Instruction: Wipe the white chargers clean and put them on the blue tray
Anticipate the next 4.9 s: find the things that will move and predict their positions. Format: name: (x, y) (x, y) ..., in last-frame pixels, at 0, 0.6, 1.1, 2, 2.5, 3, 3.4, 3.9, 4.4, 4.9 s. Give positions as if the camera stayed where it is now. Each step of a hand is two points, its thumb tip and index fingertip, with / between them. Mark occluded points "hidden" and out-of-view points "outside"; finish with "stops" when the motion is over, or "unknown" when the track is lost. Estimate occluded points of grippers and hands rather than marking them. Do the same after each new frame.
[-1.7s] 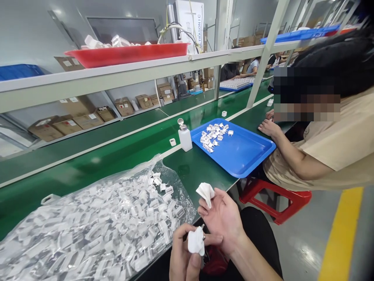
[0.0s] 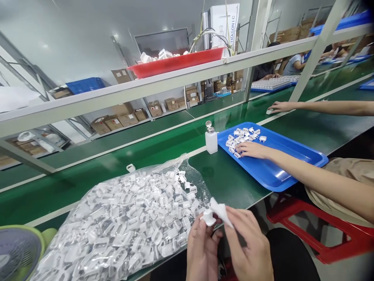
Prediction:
white wiping cloth: (220, 212) (231, 208) (236, 207) (242, 217) (237, 180) (234, 177) (232, 175) (233, 181) stops
white two-pin charger: (209, 218) (220, 221) (220, 223) (221, 235) (170, 110) outside hidden hidden hidden hidden
left hand: (203, 218)/(209, 213) (218, 228)/(214, 218) (221, 232)/(215, 220) (213, 237)/(213, 236) unknown
right hand: (224, 226)/(217, 212) (234, 225)/(227, 210) (244, 219)/(235, 204) (249, 218)/(250, 216) (240, 179)/(238, 181) (281, 120)/(288, 113) (258, 152)/(256, 150) (237, 178)/(233, 179) (238, 178)/(235, 180) (239, 176)/(237, 181)

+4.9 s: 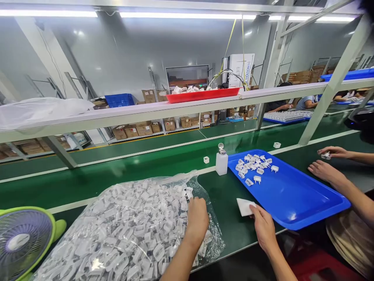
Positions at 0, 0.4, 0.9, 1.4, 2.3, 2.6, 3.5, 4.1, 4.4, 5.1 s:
white wiping cloth: (245, 207) (244, 208) (261, 230) (237, 233) (238, 233) (270, 220) (270, 257) hidden hidden hidden
white two-pin charger: hidden (211, 204) (233, 228) (231, 232) (232, 232) (251, 229) (252, 259) (218, 245) (232, 251) (236, 254)
left hand: (200, 208)/(205, 209) (208, 209)/(215, 211) (231, 238)/(231, 214) (225, 235)/(235, 223) (226, 236)/(239, 229) (246, 237)/(251, 222) (255, 270)/(250, 261) (218, 251)/(214, 238) (235, 257)/(224, 243) (239, 264)/(229, 247)
right hand: (249, 203)/(247, 208) (249, 204)/(247, 209) (267, 235)/(259, 239) (242, 248)/(233, 227) (244, 248)/(231, 233) (273, 227)/(262, 216) (266, 270)/(256, 255) outside/(301, 280) outside unknown

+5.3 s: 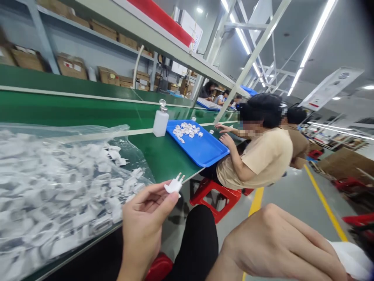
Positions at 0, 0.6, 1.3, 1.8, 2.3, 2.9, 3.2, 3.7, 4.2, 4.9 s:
white wiping cloth: (352, 261) (184, 185) (182, 187) (181, 186) (177, 177) (168, 194) (169, 192) (195, 176) (186, 185) (182, 189)
white two-pin charger: (174, 186) (168, 185) (169, 200) (167, 195) (165, 187) (165, 189) (165, 190) (165, 191) (173, 193) (169, 187)
left hand: (178, 192)/(169, 184) (169, 195)/(164, 182) (177, 207)/(167, 198) (166, 193)/(168, 198) (159, 186)/(164, 193) (156, 188)/(163, 194) (165, 193)/(167, 201) (156, 189)/(167, 195) (169, 190)/(171, 198) (173, 195)/(163, 182)
right hand: (325, 242)/(287, 198) (179, 194)/(173, 181) (182, 198)/(173, 187) (180, 197)/(173, 189) (177, 194)/(169, 193) (168, 212)/(159, 194) (171, 208)/(168, 187) (198, 183)/(193, 187) (183, 198)/(176, 184) (178, 198)/(168, 190)

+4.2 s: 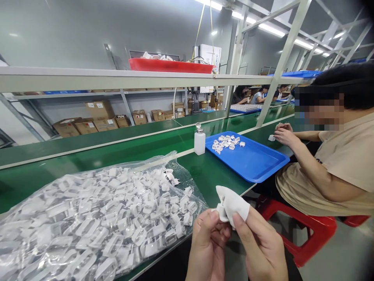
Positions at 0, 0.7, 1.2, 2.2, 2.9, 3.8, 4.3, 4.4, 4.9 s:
white wiping cloth: (234, 205) (231, 208) (216, 208) (223, 194) (258, 174) (269, 174) (257, 178) (249, 179) (238, 170)
white two-pin charger: (222, 212) (217, 206) (211, 204) (218, 206) (239, 189) (241, 161) (259, 168) stops
left hand: (218, 209)/(221, 217) (222, 214)/(211, 200) (214, 213)/(208, 201) (223, 202)/(220, 201) (259, 182)/(247, 177) (248, 159)/(246, 155) (247, 158)/(253, 171) (247, 163)/(246, 170) (205, 140)/(200, 139)
right hand: (234, 218)/(224, 203) (229, 218)/(217, 208) (218, 226)/(208, 226) (228, 198)/(218, 203) (265, 179)/(251, 182) (280, 172)/(272, 182) (261, 176)/(249, 175) (251, 175)/(241, 174) (240, 168)/(240, 169)

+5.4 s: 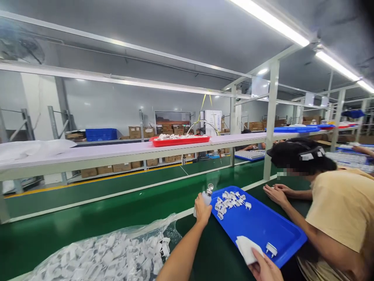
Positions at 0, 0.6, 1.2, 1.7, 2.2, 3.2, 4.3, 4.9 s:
white wiping cloth: (231, 238) (224, 223) (219, 225) (216, 225) (218, 224) (225, 237) (218, 251) (233, 268)
white dispenser bottle with metal cap: (203, 202) (203, 207) (199, 208) (198, 207) (198, 210) (198, 208) stops
left hand: (211, 200)/(206, 195) (214, 214)/(214, 203) (205, 217)/(212, 204) (205, 218)/(211, 205) (208, 219)/(210, 207) (202, 202)/(198, 198) (195, 271)/(205, 275) outside/(215, 274)

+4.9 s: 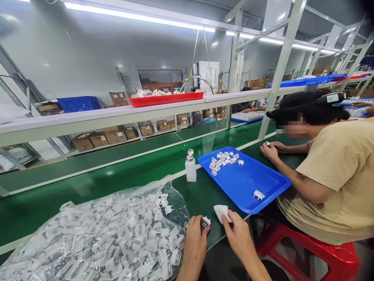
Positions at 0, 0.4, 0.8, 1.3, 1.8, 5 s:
white wiping cloth: (221, 212) (213, 223) (212, 223) (210, 215) (212, 233) (203, 263)
white two-pin charger: (206, 222) (207, 226) (207, 224) (206, 221) (207, 222) (188, 267)
left hand: (207, 228)/(206, 217) (203, 227)/(210, 217) (203, 222)/(209, 217) (203, 221)/(208, 216) (202, 223)/(206, 212) (191, 273)/(195, 254)
right hand: (222, 216)/(219, 216) (218, 230)/(209, 226) (217, 233)/(210, 230) (218, 222)/(212, 222) (223, 248)/(211, 239) (203, 279)/(201, 253)

